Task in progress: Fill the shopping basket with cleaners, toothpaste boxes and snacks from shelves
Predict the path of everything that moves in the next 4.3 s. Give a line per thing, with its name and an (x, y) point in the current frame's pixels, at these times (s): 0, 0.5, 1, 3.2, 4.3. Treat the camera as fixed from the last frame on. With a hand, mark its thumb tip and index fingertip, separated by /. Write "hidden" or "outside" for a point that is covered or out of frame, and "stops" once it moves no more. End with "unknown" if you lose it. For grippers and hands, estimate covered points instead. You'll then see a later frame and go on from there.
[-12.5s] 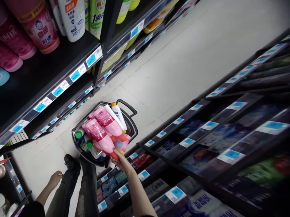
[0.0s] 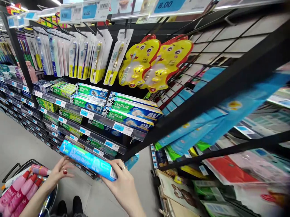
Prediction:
blue-green Darlie toothpaste box: (87, 160) (95, 171) (99, 198) (118, 209) (110, 188)
left hand: (65, 169)/(69, 158) (70, 155)/(70, 143) (63, 178)/(73, 147) (78, 185)/(78, 154) (77, 164)/(75, 144)
right hand: (102, 170)/(105, 162) (138, 212)/(133, 182) outside/(142, 208) outside outside/(145, 193)

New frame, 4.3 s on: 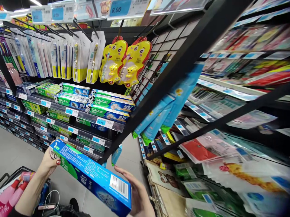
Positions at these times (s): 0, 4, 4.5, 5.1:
blue-green Darlie toothpaste box: (91, 176) (11, 193) (5, 197) (5, 197)
left hand: (61, 160)/(61, 142) (5, 213)/outside unknown

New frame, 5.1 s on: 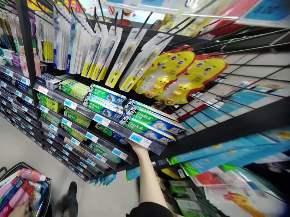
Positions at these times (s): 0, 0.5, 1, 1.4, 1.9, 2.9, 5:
blue-green Darlie toothpaste box: hidden (96, 174) outside outside outside outside (9, 191)
left hand: (32, 213)/(37, 203) (47, 190)/(52, 167) outside/(49, 184) outside/(48, 192) (46, 186)/(57, 172) outside/(28, 202) outside

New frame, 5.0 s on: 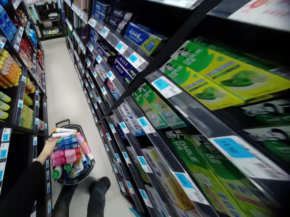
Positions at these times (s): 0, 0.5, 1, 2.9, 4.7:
blue-green Darlie toothpaste box: (67, 146) (67, 145) (64, 147) (70, 132) outside
blue-green Darlie toothpaste box: (66, 140) (66, 141) (65, 143) (70, 128) outside
left hand: (58, 146)/(58, 140) (59, 149)/(60, 142) (54, 144)/(53, 141) (61, 127)/(60, 129) (73, 215)/(74, 209)

